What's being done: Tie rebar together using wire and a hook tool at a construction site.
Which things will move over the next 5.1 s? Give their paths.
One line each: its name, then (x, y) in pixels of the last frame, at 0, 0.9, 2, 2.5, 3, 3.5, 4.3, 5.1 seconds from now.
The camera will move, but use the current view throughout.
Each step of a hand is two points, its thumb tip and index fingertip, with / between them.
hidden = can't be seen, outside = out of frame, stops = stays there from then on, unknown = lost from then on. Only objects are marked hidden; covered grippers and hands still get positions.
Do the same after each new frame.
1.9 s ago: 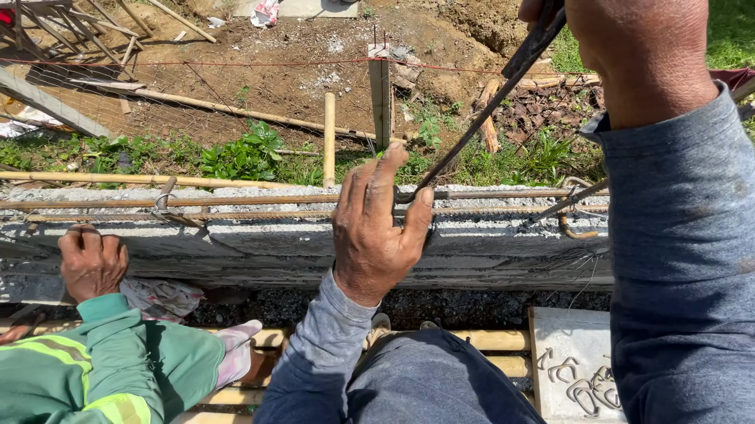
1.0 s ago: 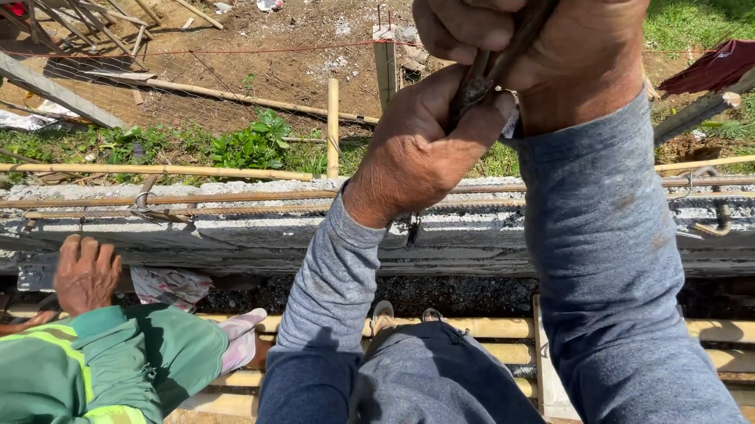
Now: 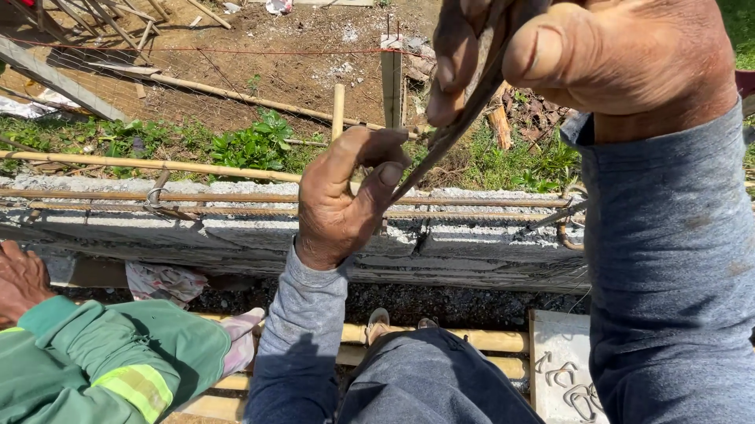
steel rebar tying hook: (432, 100) (390, 112) (508, 175) (539, 191) (546, 242) (558, 240) (506, 282) (479, 290)
twisted tie wire with two tails: hidden (340, 201) (320, 189) (294, 177) (285, 175) (358, 196) (331, 204) (354, 214)
left hand: (390, 165)/(392, 145) (371, 218)/(381, 212) (377, 215)/(386, 194) (377, 218)/(389, 192) (377, 225)/(388, 200) (346, 223)/(343, 193) (374, 243)/(370, 208) (373, 244)/(369, 212)

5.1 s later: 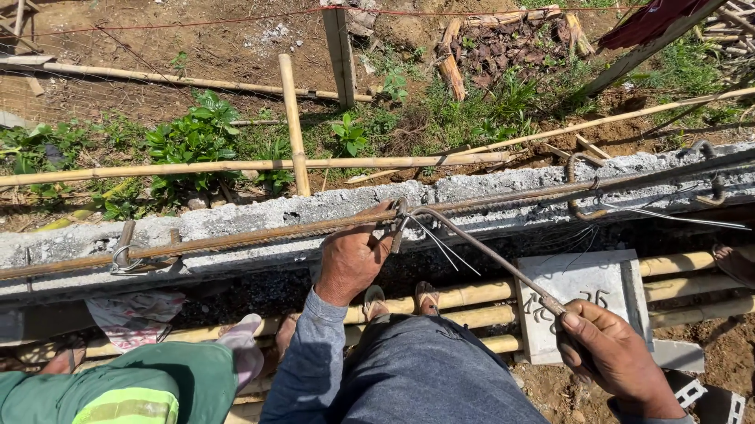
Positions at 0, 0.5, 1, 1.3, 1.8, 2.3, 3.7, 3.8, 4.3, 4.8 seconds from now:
steel rebar tying hook: (507, 266) (489, 263) (549, 204) (523, 211) (507, 196) (497, 205) (609, 216) (612, 209) (655, 233) (726, 258)
thin folded tie wire: hidden hidden hidden hidden hidden hidden (527, 217) (526, 219) (530, 218) (562, 222)
twisted tie wire with two tails: (427, 233) (453, 245) (476, 243) stops
left hand: (396, 239)/(387, 206) (390, 234)/(378, 231) (372, 232)/(368, 235) (335, 253)/(327, 241) (414, 232)/(399, 207) (398, 235)/(381, 204) (345, 201)/(326, 188) (346, 203)/(327, 189) (348, 199)/(328, 190) (354, 199)/(338, 187)
right hand: (572, 314)/(562, 329) (548, 310)/(542, 324) (608, 271)/(599, 277) (598, 275)/(585, 275) (585, 262)/(573, 258) (578, 273)/(563, 267) (540, 236)/(539, 234) (540, 236)/(537, 237) (567, 246)/(563, 245) (615, 259)/(612, 256)

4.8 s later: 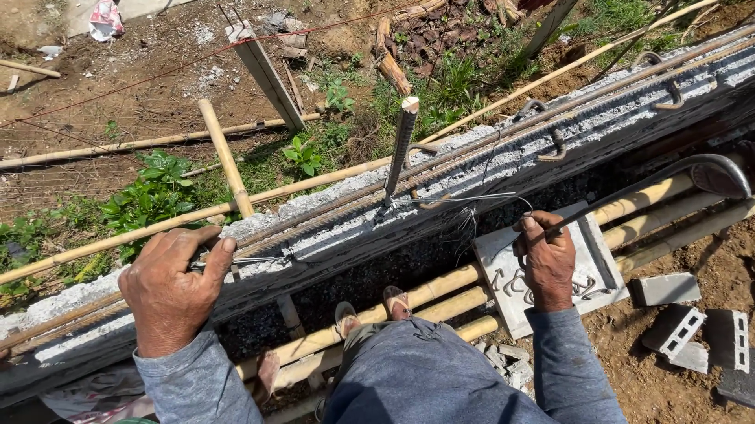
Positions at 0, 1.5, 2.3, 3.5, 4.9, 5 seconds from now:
steel rebar tying hook: (625, 192) (325, 134) (331, 186) (322, 286) (298, 235) (294, 229)
thin folded tie wire: (474, 198) (290, 239) (317, 283) (311, 325) stops
left hand: (233, 241)/(216, 234) (234, 230)/(255, 220) (287, 286)/(282, 272) (243, 362)/(245, 313) (296, 330)/(291, 318) (296, 328)/(292, 322)
right hand: (530, 220)/(528, 218) (334, 247)/(334, 245) (355, 278)/(357, 284) (348, 322)/(359, 325) (341, 318)/(345, 338) (337, 312)/(337, 334)

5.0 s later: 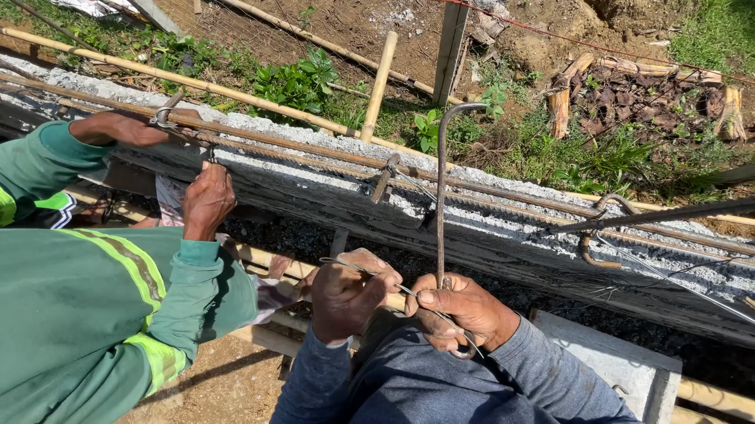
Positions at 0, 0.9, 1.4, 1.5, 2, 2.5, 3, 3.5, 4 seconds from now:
steel rebar tying hook: (441, 200) (493, 238) (494, 225) (502, 210) (517, 212) (527, 218) (459, 124) (396, 113) (384, 123)
thin folded tie wire: (403, 290) (373, 280) (389, 255) (394, 250) (398, 218) (412, 222) (425, 208) hidden hidden
left hand: (390, 280)/(389, 272) (362, 241)/(362, 234) (375, 239)/(375, 243) (380, 234)/(381, 237) (387, 212)/(389, 221) (383, 207)/(391, 208) (389, 208)/(394, 212) (388, 197)/(395, 202) (380, 204)/(375, 216)
right hand: (425, 292)/(414, 309) (467, 276)/(454, 270) (461, 263)/(453, 243) (462, 252)/(454, 239) (469, 242)/(466, 222) (475, 249)/(466, 235) (491, 191)/(498, 165) (442, 151)/(451, 150) (450, 159)/(444, 155)

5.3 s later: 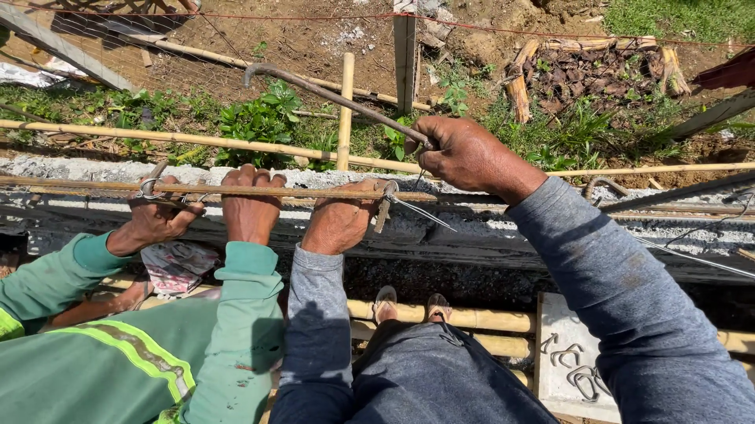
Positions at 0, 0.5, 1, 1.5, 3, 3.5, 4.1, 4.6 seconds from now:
steel rebar tying hook: (352, 106) (339, 97) (305, 97) (304, 104) hidden (478, 132) (473, 141) (465, 136)
thin folded tie wire: (420, 177) (407, 172) (391, 169) (390, 164) (383, 160) stops
left hand: (373, 196)/(378, 185) (373, 191)/(373, 190) (375, 184)/(363, 184) (387, 186)/(388, 188) (388, 166)/(381, 178) (394, 162)/(389, 175) (392, 163)/(389, 174) (391, 159)/(390, 169)
right hand: (421, 158)/(414, 153) (403, 146)/(399, 144) (382, 140)/(377, 132) (373, 142)/(371, 133) unknown

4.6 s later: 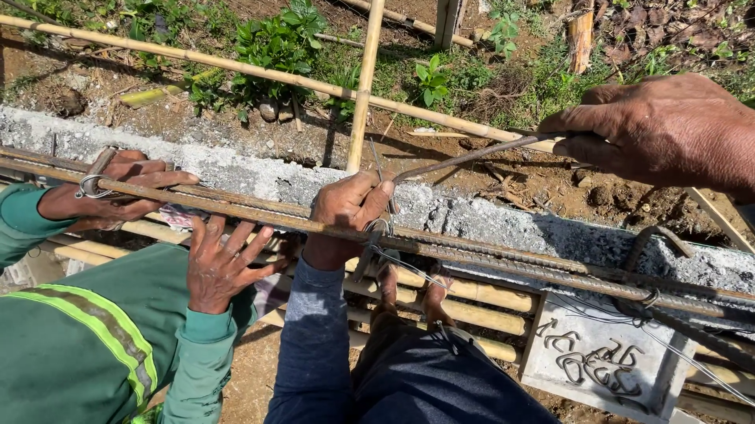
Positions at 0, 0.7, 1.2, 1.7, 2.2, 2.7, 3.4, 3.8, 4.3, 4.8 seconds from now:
steel rebar tying hook: (490, 150) (523, 176) (543, 193) (542, 168) (545, 209) (397, 223) (204, 241) (239, 166) (253, 152) (257, 142)
thin folded tie wire: (379, 171) (385, 162) (384, 164) (387, 173) (379, 197) (379, 197) (379, 197) (379, 197) (379, 197) (382, 208)
left hand: (388, 182)/(389, 186) (395, 180)/(389, 196) (393, 177)/(389, 191) (401, 183)/(387, 193) (274, 296)/(271, 284) unknown
right hand: (570, 155)/(554, 120) (642, 180)/(615, 142) (667, 201)/(657, 178) (666, 186)/(648, 108) (552, 248)/(554, 167) (581, 253)/(567, 173) (704, 114)/(707, 67) outside/(750, 247) (504, 414)/(502, 385) (365, 194)/(379, 194)

